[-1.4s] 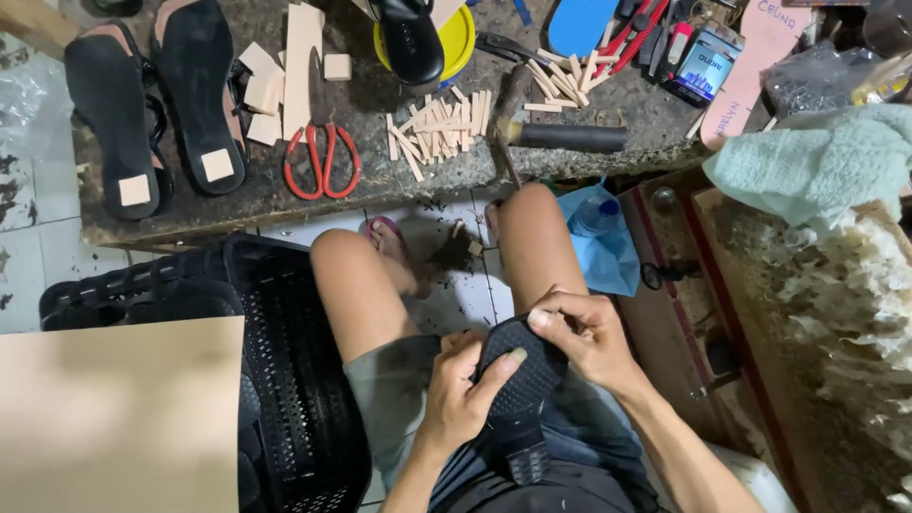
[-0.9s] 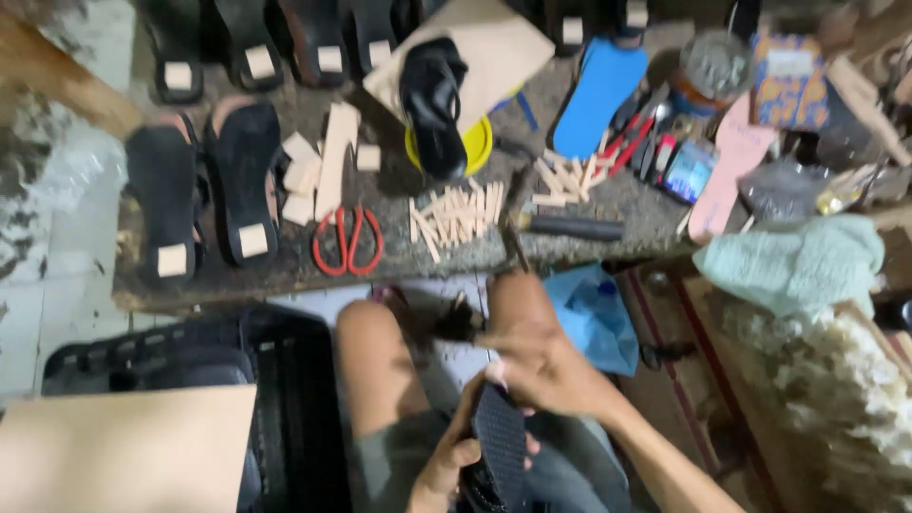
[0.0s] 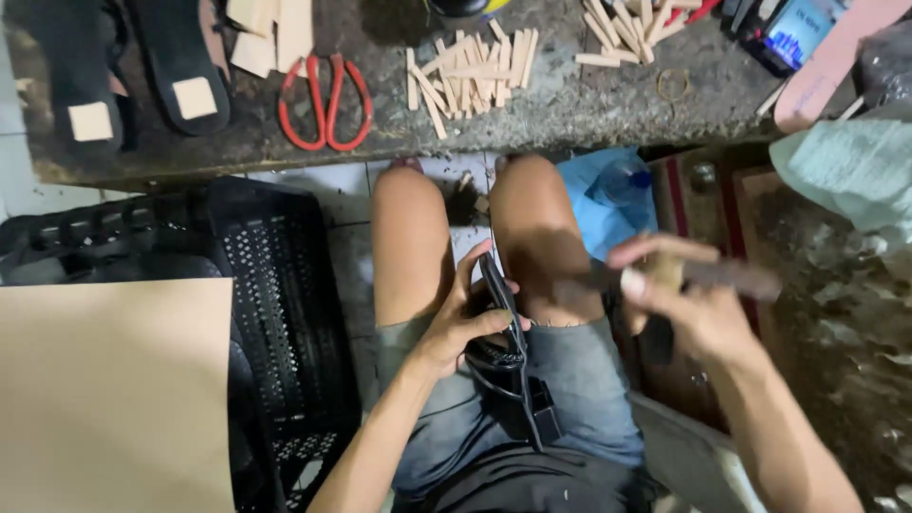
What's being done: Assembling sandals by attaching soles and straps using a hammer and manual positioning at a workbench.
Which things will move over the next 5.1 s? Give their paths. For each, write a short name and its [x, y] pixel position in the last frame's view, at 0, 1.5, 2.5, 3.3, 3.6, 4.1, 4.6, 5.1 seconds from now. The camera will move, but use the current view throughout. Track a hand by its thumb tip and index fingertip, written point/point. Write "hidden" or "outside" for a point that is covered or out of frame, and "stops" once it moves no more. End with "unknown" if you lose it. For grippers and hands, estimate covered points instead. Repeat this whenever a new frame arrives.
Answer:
black strappy heeled sandal: [510, 349] [521, 344] [530, 344] [524, 371] [525, 392] [543, 437] [555, 466] [589, 445]
hammer with black grip: [661, 288] [624, 308] [638, 323] [668, 366] [714, 435] [728, 459] [723, 429] [775, 447]
left hand: [508, 321]/[485, 247] [525, 334]/[503, 243] [532, 345]/[498, 241] [532, 363]/[511, 284] [548, 428]/[532, 320] [561, 468]/[569, 392] [561, 439]/[577, 422] [589, 440]/[600, 406]
right hand: [619, 280]/[609, 258] [567, 331]/[565, 305] [583, 335]/[584, 306] [606, 374]/[605, 350] [633, 440]/[640, 413] [661, 486]/[655, 448] [657, 459]/[649, 420] [720, 483]/[699, 398]

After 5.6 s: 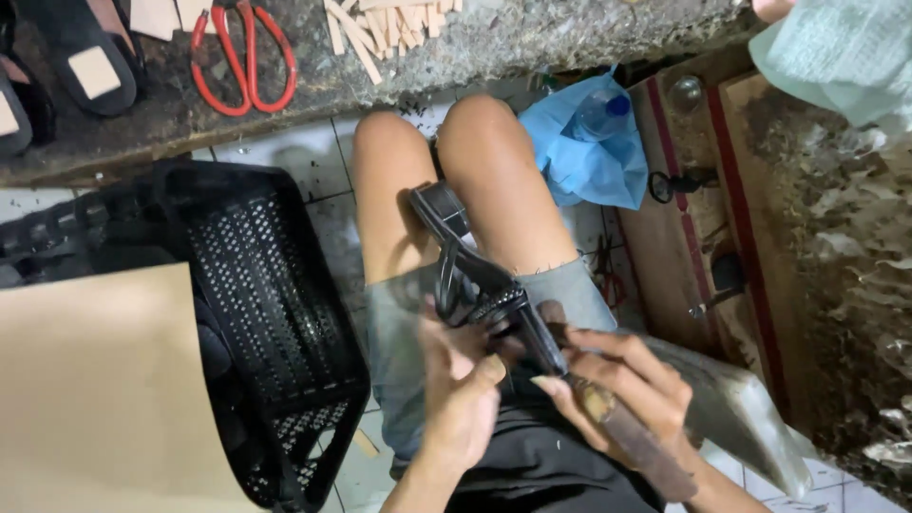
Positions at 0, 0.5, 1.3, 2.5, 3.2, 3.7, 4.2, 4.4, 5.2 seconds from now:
black strappy heeled sandal: [482, 278] [480, 288] [469, 287] [467, 293] [468, 291] [468, 292] [471, 296] [486, 314] [494, 339]
hammer with black grip: [598, 403] [669, 432] [610, 345] [605, 354] [598, 324] [561, 292] [557, 350] [583, 378] [567, 318]
left hand: [504, 360]/[440, 287] [536, 374]/[505, 324] [522, 381]/[507, 314] [511, 358]/[503, 348] [508, 345]/[505, 343] [480, 325]/[504, 333] [498, 353]/[500, 330] [426, 335]/[434, 289] [489, 346]/[466, 249]
right hand: [545, 374]/[568, 365] [599, 422]/[608, 400] [572, 363]/[564, 349] [549, 372]/[551, 343] [547, 341]/[546, 318] [516, 313]/[514, 300] [509, 402]/[515, 319] [538, 390]/[542, 362] [518, 339]/[516, 318]

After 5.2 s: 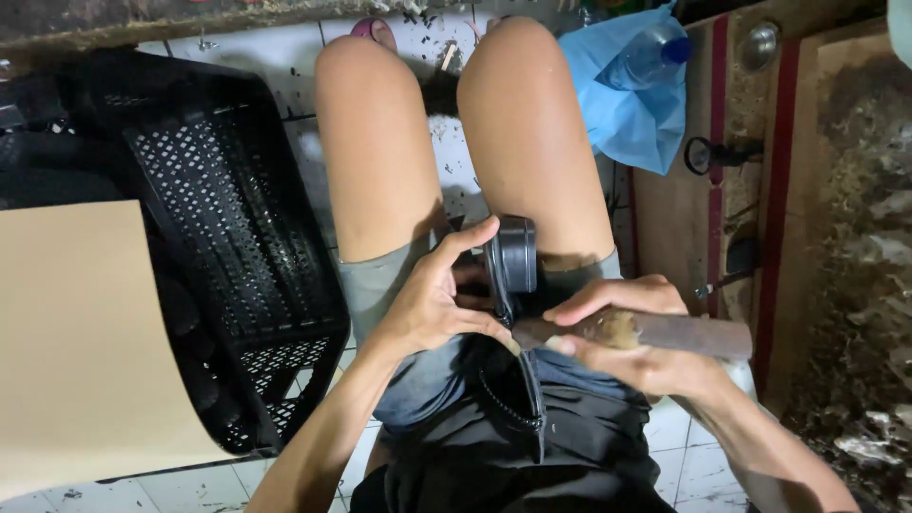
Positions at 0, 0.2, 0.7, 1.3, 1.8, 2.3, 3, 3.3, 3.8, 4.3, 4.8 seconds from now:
black strappy heeled sandal: [514, 331] [516, 324] [517, 335] [517, 337] [522, 342] [519, 330] [526, 355] [532, 387] [543, 404] [508, 421] [525, 439]
hammer with black grip: [617, 331] [620, 318] [616, 316] [633, 317] [661, 361] [631, 281] [814, 396] [808, 474] outside [884, 436] [799, 458]
left hand: [507, 338]/[491, 221] [510, 343]/[494, 214] [501, 318]/[501, 224] [501, 320]/[497, 218] [483, 264]/[493, 227] [504, 224]/[506, 206] [572, 383]/[551, 299] [585, 425]/[555, 326] [601, 433]/[565, 344] [474, 391]/[516, 332] [528, 333]/[581, 378]
right hand: [553, 345]/[554, 322] [563, 339]/[557, 308] [554, 333]/[553, 306] [570, 330]/[571, 307] [600, 354]/[599, 326] [569, 264]/[574, 252] [687, 387]/[673, 363] [666, 484]/[663, 421] outside/[653, 468] [793, 476]/[714, 373] [702, 449]/[640, 418]

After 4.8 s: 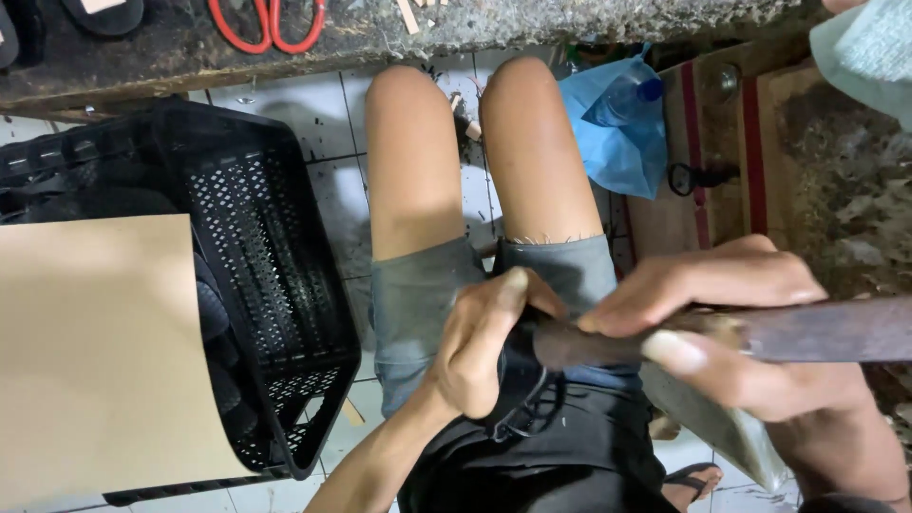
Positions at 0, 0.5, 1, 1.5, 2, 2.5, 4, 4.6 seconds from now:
black strappy heeled sandal: [517, 373] [520, 336] [558, 355] [561, 372] [532, 322] [514, 302] [511, 286] [487, 299]
hammer with black grip: [720, 335] [717, 329] [774, 287] [777, 289] [756, 333] [605, 242] [622, 273] [655, 264]
left hand: [514, 276]/[565, 329] [497, 219]/[543, 247] [535, 323]/[574, 242] [542, 349]/[558, 248] [503, 238]/[563, 278] [468, 172]/[514, 202] [522, 279]/[509, 192] [512, 264]/[502, 202]
right hand: [647, 337]/[604, 330] [650, 326]/[607, 301] [724, 305]/[680, 293] [741, 316]/[665, 295] [696, 360]/[665, 311] [557, 221]/[550, 225] [572, 263]/[566, 256] [585, 293]/[608, 229]

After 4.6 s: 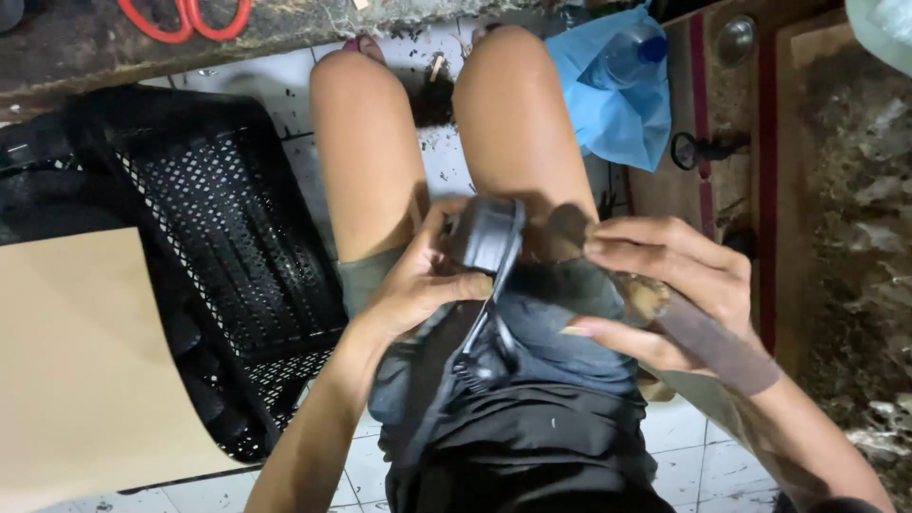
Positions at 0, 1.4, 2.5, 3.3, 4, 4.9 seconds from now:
black strappy heeled sandal: [463, 325] [492, 280] [498, 284] [502, 306] stops
hammer with black grip: [646, 298] [622, 310] [633, 286] [636, 329] [636, 304] [619, 272]
left hand: [489, 288]/[479, 212] [506, 317]/[506, 256] [517, 300]/[483, 252] [495, 303]/[494, 282] [507, 296]/[497, 275] [502, 306]/[502, 279]
right hand: [567, 327]/[594, 255] [562, 332]/[562, 309] [571, 292]/[565, 270] [583, 326]/[576, 304] [588, 302]/[576, 279] [573, 284]/[572, 276]

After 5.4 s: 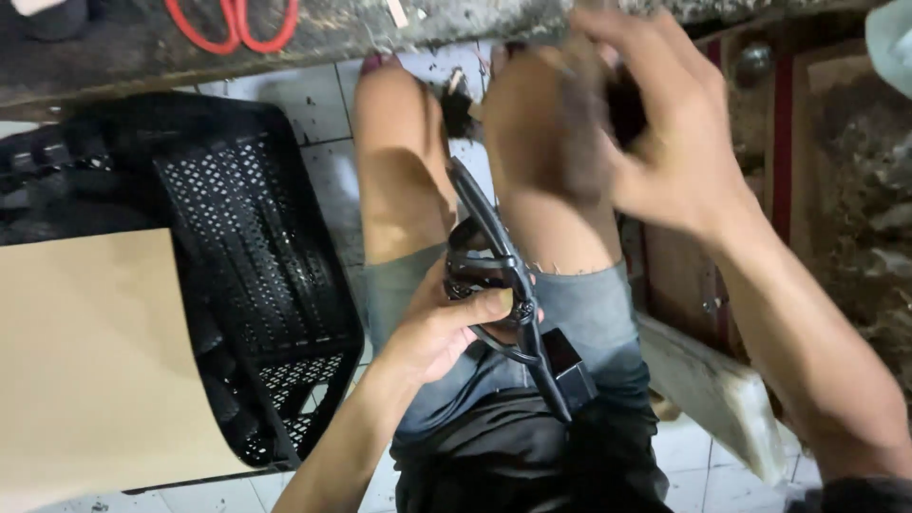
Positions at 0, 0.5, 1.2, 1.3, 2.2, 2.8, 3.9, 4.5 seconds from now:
black strappy heeled sandal: [509, 295] [499, 282] [538, 358] [531, 359] [479, 284] [535, 291] [550, 316] [557, 383]
hammer with black grip: [591, 107] [584, 47] outside stops
left hand: [510, 300]/[516, 272] [501, 303]/[485, 232] [498, 381]/[517, 318] [516, 363]/[514, 321] [514, 299]/[495, 270] [521, 324]/[489, 249] [557, 329]/[530, 299] [544, 326]/[526, 335]

